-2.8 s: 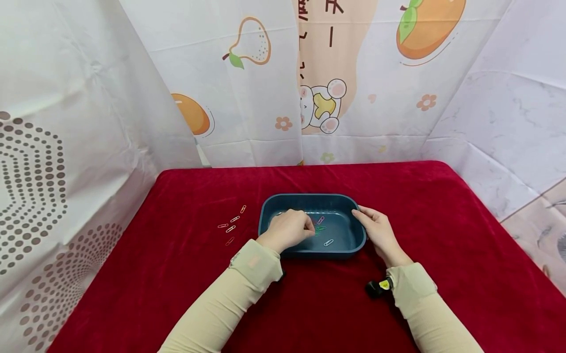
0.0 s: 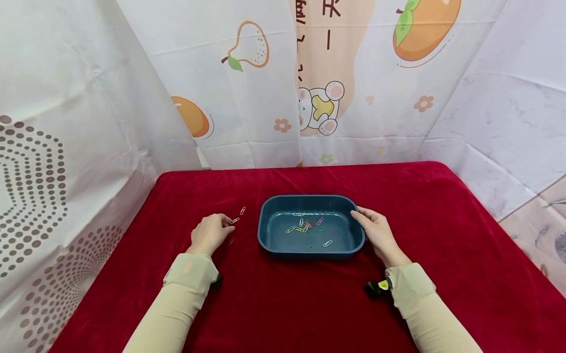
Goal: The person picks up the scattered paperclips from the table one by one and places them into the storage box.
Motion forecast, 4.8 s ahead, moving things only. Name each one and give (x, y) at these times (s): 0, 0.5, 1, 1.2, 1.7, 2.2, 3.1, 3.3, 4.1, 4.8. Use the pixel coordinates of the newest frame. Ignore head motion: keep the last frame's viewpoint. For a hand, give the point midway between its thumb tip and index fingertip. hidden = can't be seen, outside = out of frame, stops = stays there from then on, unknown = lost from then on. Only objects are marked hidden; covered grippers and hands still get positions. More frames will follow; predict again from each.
white paperclip: hidden hidden (231, 229) (232, 227) (240, 215) (263, 207) (301, 200) (307, 199) (319, 213) (328, 223)
left hand: (228, 228) (227, 232) (224, 234) (224, 232) (234, 218) (259, 208) (298, 201) (305, 200) (319, 213) (312, 200)

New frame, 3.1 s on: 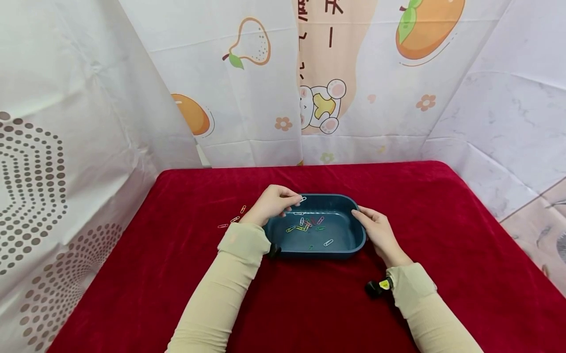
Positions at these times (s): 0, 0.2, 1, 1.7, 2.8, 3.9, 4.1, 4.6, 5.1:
white paperclip: (302, 199) (308, 198) (320, 213) (329, 222) stops
left hand: (299, 200) (306, 199) (320, 212) (313, 199) (259, 194) (224, 214) (221, 217) (221, 223) (220, 227)

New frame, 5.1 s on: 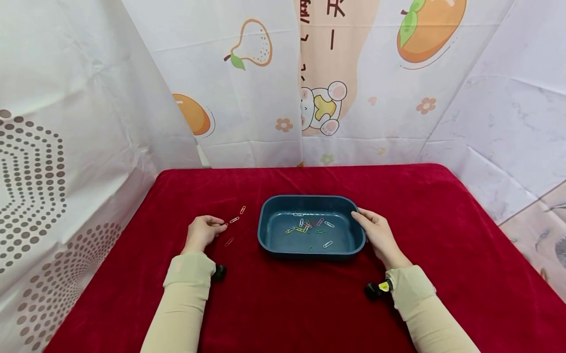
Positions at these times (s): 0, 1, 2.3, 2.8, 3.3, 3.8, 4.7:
pink paperclip: (225, 225) (225, 218) (265, 204) (287, 204) (302, 209) (312, 214) (314, 221)
left hand: (220, 227) (221, 221) (260, 202) (283, 202) (300, 206) (310, 212) (311, 219)

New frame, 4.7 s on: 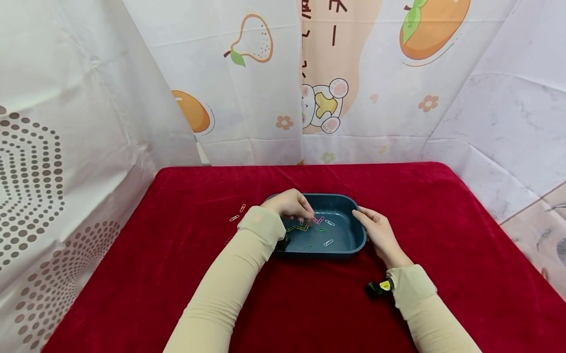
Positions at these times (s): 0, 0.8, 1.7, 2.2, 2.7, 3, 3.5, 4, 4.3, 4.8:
pink paperclip: (315, 220) (313, 231) stops
left hand: (312, 218) (307, 208) (272, 192) (254, 196) (236, 205) (230, 213) (230, 217) (232, 221) (229, 219) (230, 215)

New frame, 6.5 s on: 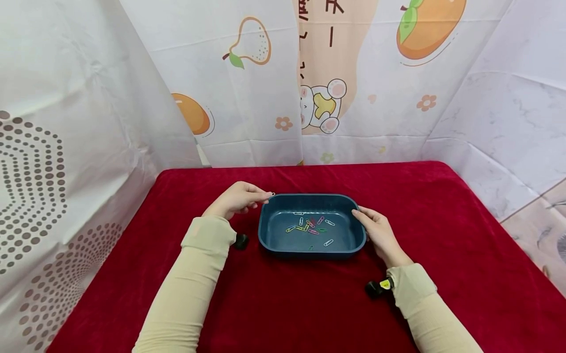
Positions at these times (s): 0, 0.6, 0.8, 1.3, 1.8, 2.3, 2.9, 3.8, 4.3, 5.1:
pale whitish paperclip: (272, 194) (289, 192) (295, 194) (305, 199) (311, 205) (309, 207) (306, 222) stops
left hand: (267, 198) (285, 196) (291, 196) (302, 201) (309, 207) (306, 209) (304, 201) (271, 185) (252, 190) (241, 203)

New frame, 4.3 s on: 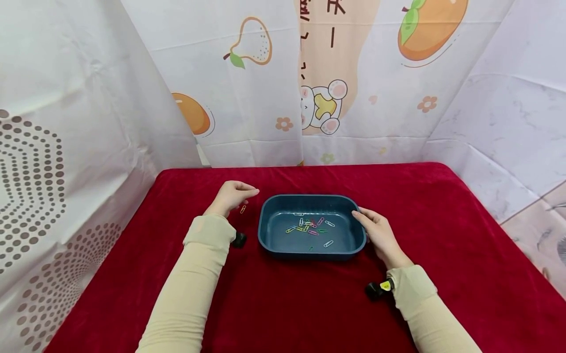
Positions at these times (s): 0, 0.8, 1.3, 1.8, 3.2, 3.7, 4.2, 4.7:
yellow paperclip: (242, 209) (243, 207) (243, 206) (243, 206) (252, 193) (257, 189) (268, 184) (288, 188)
left hand: (253, 191) (242, 204) (239, 208) (240, 212) (249, 194) (254, 189) (266, 185) (285, 189)

